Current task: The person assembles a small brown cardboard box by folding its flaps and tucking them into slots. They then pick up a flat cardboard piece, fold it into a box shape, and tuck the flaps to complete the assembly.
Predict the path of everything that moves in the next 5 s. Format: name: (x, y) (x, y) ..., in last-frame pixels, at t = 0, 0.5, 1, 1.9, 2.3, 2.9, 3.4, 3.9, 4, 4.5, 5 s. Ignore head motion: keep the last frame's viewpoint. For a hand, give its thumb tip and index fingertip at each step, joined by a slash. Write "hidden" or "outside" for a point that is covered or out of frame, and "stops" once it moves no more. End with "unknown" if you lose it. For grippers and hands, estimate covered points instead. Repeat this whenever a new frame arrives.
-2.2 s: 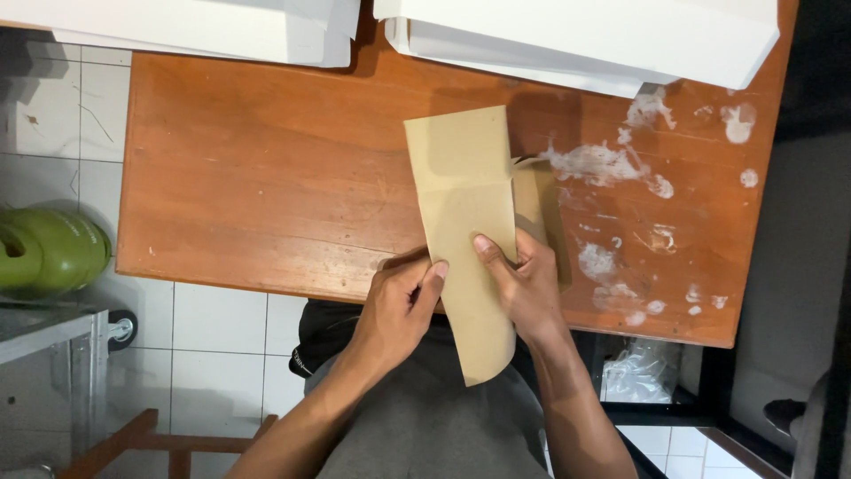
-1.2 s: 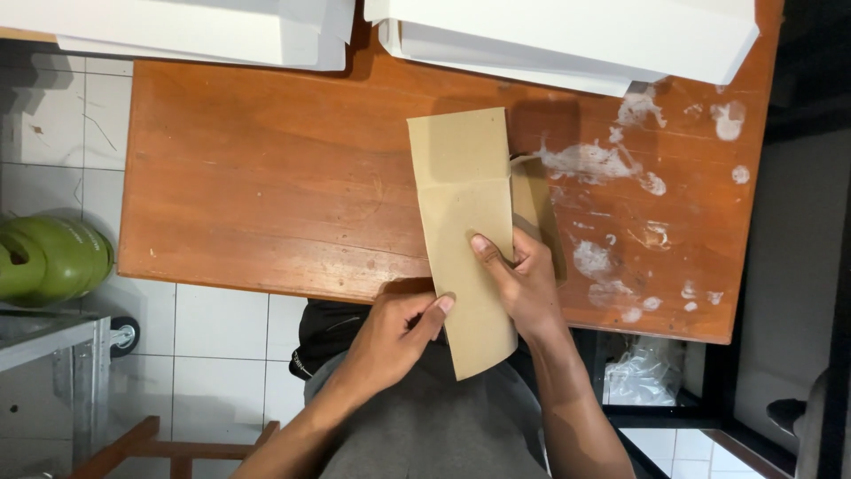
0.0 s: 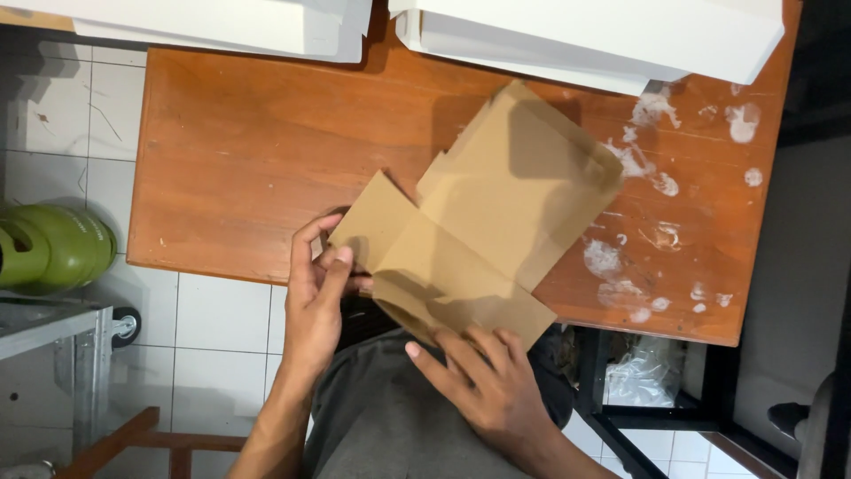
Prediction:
small brown cardboard box: (476, 233) (494, 233) (500, 234) (508, 237) (508, 237) (509, 233) (415, 254) (427, 251) (428, 253) (416, 252) (411, 251)
left hand: (347, 251)/(340, 221) (355, 253)/(362, 223) (393, 273)/(393, 238) (391, 279)/(416, 217) (376, 272)/(407, 230) (424, 262)/(409, 234) (418, 273)/(406, 199) (418, 253)/(415, 207) (412, 251)/(408, 201) (376, 210)/(374, 179) (365, 208)/(372, 191)
right hand: (449, 355)/(414, 346) (495, 348)/(462, 293) (569, 270)/(623, 241) (584, 288)/(602, 263) (586, 291)/(598, 254) (581, 279)/(603, 249) (428, 351)/(438, 274) (456, 260)/(454, 214) (452, 257)/(454, 205) stops

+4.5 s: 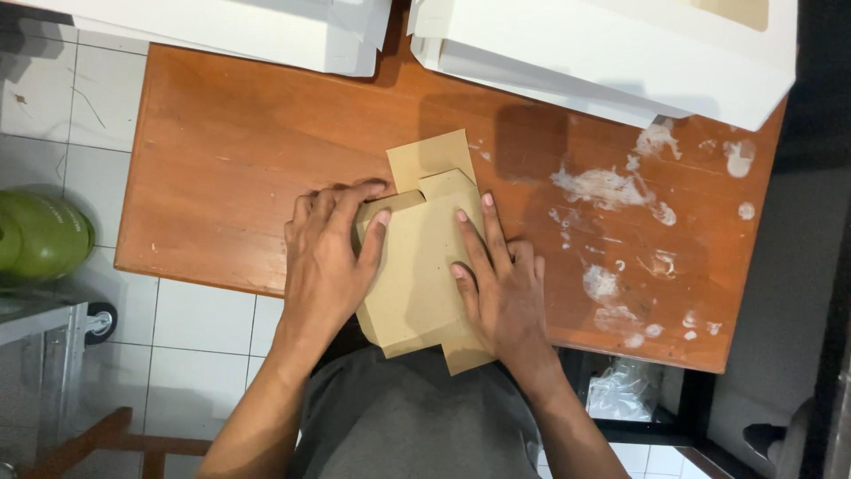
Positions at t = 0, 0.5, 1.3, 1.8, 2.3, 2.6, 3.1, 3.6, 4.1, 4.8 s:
small brown cardboard box: (423, 263) (419, 262) (417, 271) (419, 270) (426, 268) (428, 266) (422, 266) (422, 270) (418, 272) (430, 246)
left hand: (385, 220)/(385, 188) (377, 219)/(385, 202) (362, 213)/(379, 201) (366, 216)/(374, 203) (359, 222)/(372, 211) (363, 222)/(373, 212) (369, 218)/(377, 202) (371, 225)/(376, 210) (368, 222)/(375, 206) (360, 218)/(358, 198)
right hand: (456, 267)/(460, 215) (452, 267)/(460, 212) (472, 276)/(467, 232) (478, 294)/(482, 247) (499, 321)/(501, 276) (494, 319)/(502, 306) (477, 259)/(490, 218) (460, 260)/(487, 222) (467, 243)/(474, 200) (496, 227)/(515, 174)

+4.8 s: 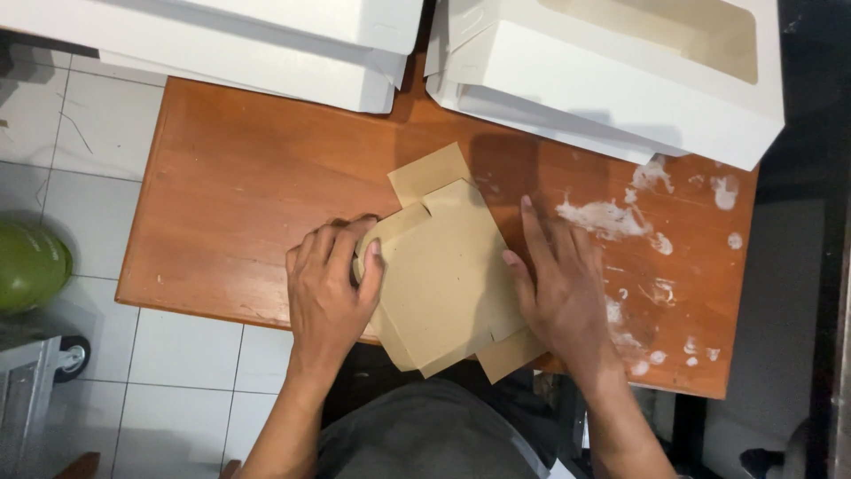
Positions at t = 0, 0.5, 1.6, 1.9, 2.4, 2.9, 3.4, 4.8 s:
small brown cardboard box: (444, 273) (465, 268) (478, 296) (518, 291) (536, 263) (535, 263) (525, 278) (563, 267)
left hand: (378, 245)/(376, 226) (390, 244)/(387, 225) (384, 261)/(421, 239) (422, 266)/(432, 206) (431, 277)/(422, 246) (437, 276)/(437, 255) (417, 270)/(409, 245) (436, 266)/(456, 224)
right hand: (507, 255)/(524, 204) (535, 310)/(536, 265) (504, 373)/(535, 307) (600, 307)/(596, 279) (608, 251)/(685, 229) (499, 301)/(491, 264) (505, 235)/(466, 205) (465, 244)/(446, 230)

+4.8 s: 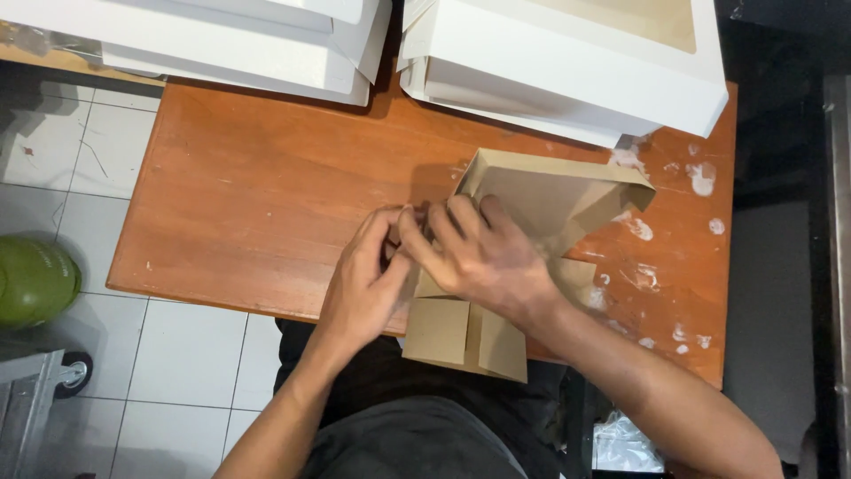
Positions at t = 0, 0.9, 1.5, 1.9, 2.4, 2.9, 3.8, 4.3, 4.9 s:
small brown cardboard box: (519, 246) (517, 242) (526, 193) (531, 191) (539, 193) (535, 198) (537, 198) (546, 204) (548, 208)
left hand: (402, 249)/(421, 212) (441, 227)/(446, 208) (458, 239)/(449, 183) (481, 295)/(469, 208) (451, 240)/(455, 169) (445, 240)/(449, 151) (448, 239)/(456, 167) (455, 238)/(463, 168) (450, 248)/(462, 177)
right hand: (428, 228)/(410, 215) (595, 267)/(603, 250) (523, 320)/(560, 255) (557, 272)/(576, 230) (575, 263)/(596, 223) (589, 261)/(622, 210) (605, 274)/(640, 246) (596, 291)/(630, 245) (603, 300)/(607, 272)

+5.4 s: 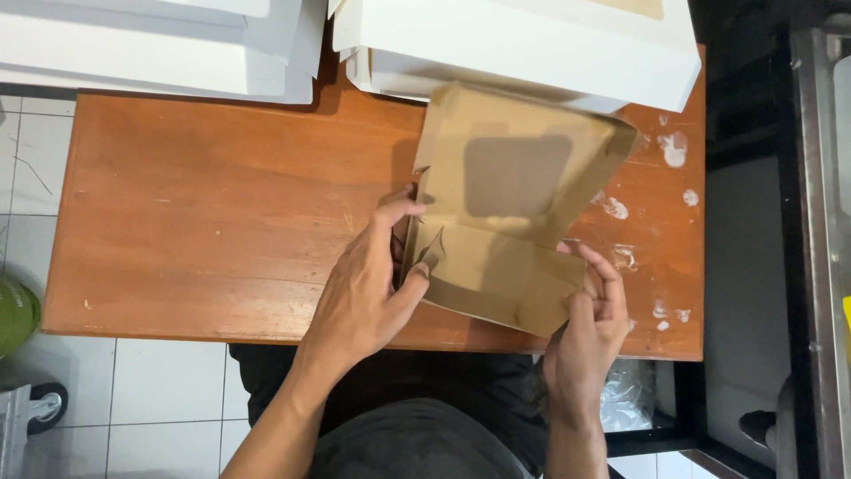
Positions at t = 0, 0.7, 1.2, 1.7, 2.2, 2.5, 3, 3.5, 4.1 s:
small brown cardboard box: (509, 209) (443, 229) (439, 228) (437, 227) (442, 228) (466, 277) (467, 252) (463, 220) (457, 221)
left hand: (420, 272)/(419, 215) (384, 313)/(365, 205) (396, 319)/(360, 207) (407, 326)/(362, 211) (398, 338)/(372, 207) (385, 338)/(356, 203) (384, 266)/(349, 183) (370, 232)/(369, 182) (375, 239)/(360, 172)
right hand: (569, 298)/(579, 252) (534, 306)/(527, 266) (550, 310)/(542, 270) (524, 312)/(520, 272) (524, 277)/(522, 245) (524, 266)/(522, 252) (556, 253)/(522, 245) (537, 213)/(549, 189) (526, 221)/(523, 186)

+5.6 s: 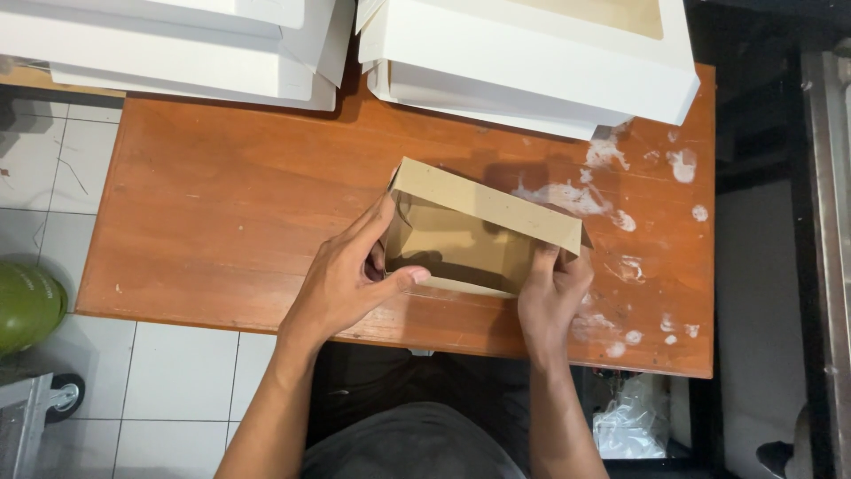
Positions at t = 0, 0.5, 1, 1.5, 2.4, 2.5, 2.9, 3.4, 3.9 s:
small brown cardboard box: (473, 229) (476, 236) (480, 227) (477, 235) (471, 222) (468, 222) (465, 221) (463, 239) (455, 244)
left hand: (421, 278)/(397, 188) (425, 279)/(397, 176) (424, 262)/(401, 168) (419, 258)/(400, 187) (414, 265)/(388, 172) (414, 266)/(388, 171) (413, 264)/(384, 170) (414, 267)/(387, 177) (382, 271)/(381, 172)
right hand: (558, 235)/(531, 250) (558, 227)/(530, 200) (561, 222)/(534, 230) (552, 231)/(555, 208) (550, 213)/(546, 211) (547, 214)/(541, 212) (543, 218)/(538, 226) (533, 237)/(535, 212) (506, 256)/(533, 222)

